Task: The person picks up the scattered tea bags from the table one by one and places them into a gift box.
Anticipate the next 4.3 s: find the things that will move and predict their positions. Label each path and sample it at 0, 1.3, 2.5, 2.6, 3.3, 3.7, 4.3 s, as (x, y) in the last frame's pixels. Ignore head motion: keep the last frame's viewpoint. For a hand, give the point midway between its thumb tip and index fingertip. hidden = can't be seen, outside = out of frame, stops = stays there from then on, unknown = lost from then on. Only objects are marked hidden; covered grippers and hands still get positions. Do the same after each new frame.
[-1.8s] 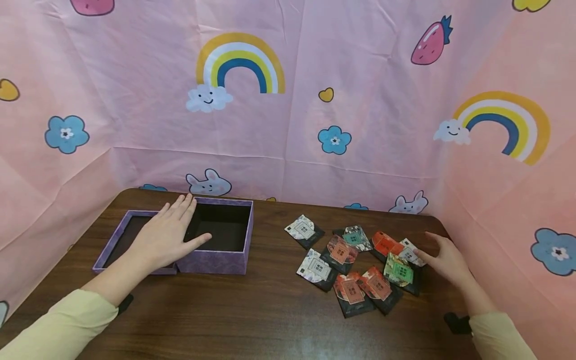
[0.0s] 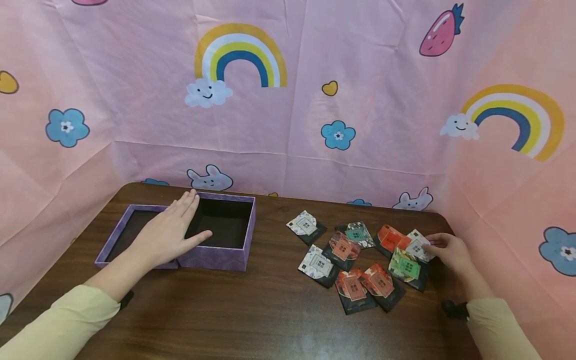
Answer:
white and black tea bag: (418, 247) (383, 205) (271, 196) (263, 195) (227, 210) (222, 222) (217, 237)
right hand: (416, 242) (382, 191) (269, 180) (262, 180) (226, 196) (218, 210) (211, 228)

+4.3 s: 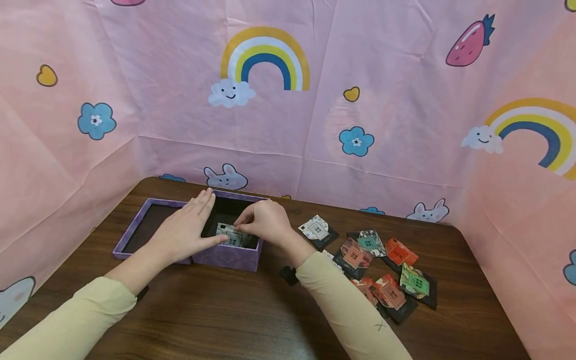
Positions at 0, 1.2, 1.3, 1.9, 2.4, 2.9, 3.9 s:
right hand: (226, 226) (257, 203) (264, 201) (300, 204) (313, 210) (314, 217) (309, 223)

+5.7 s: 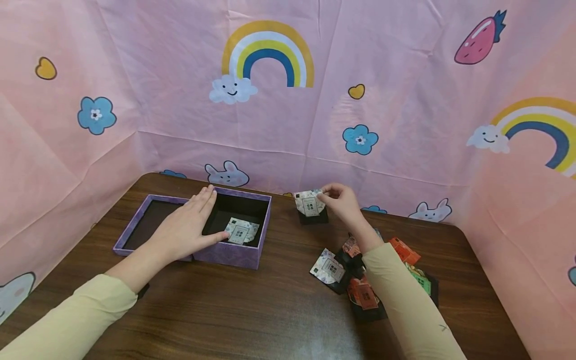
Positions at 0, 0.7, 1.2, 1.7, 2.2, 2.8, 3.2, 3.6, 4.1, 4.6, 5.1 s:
white and black tea bag: (311, 207) (280, 187) (250, 198) (237, 215) (233, 223) (234, 228) (237, 228) (242, 232) stops
right hand: (310, 195) (285, 183) (257, 192) (241, 201) (234, 209) (232, 214) (236, 212) (243, 205) (271, 204) (297, 220) (314, 240)

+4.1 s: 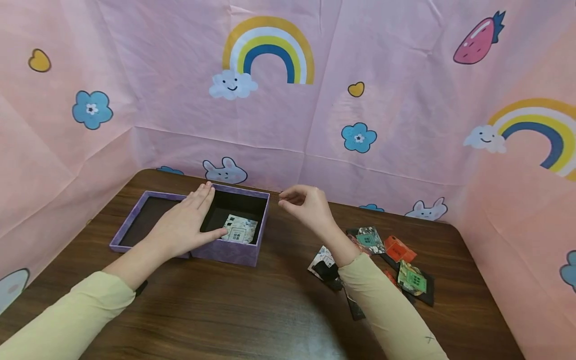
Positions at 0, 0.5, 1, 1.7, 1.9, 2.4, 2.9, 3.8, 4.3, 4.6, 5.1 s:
white and black tea bag: (323, 265) (323, 265) (323, 265) (323, 265) (332, 268) (332, 267) (327, 265) (324, 241) (311, 222) (303, 210) (283, 194)
right hand: (270, 201) (296, 217) (312, 238) (314, 250) (314, 252) (313, 258) (310, 258) (309, 230) (302, 208) (298, 196) (280, 180)

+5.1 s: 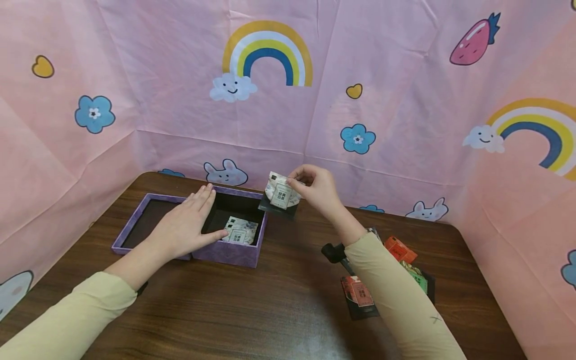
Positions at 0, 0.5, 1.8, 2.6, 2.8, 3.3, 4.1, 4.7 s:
white and black tea bag: (281, 194) (251, 198) (236, 223) (238, 230) stops
right hand: (279, 181) (250, 183) (231, 213) (233, 218) (233, 215) (259, 201) (321, 202) (350, 217)

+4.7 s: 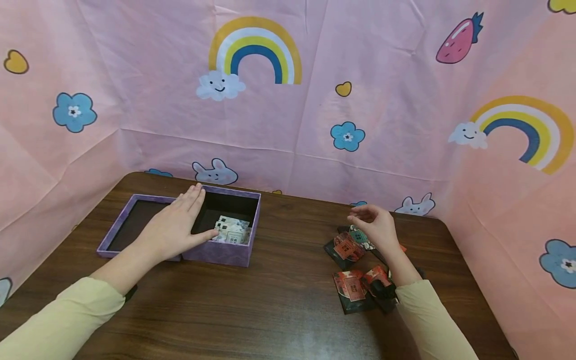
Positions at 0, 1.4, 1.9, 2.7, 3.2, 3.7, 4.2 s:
red and black tea bag: (345, 249) (343, 248) (345, 247) (346, 243) (346, 235) (337, 220) (313, 204)
right hand: (341, 214) (342, 245) (342, 248) (345, 243) (347, 226) (337, 212) (314, 192)

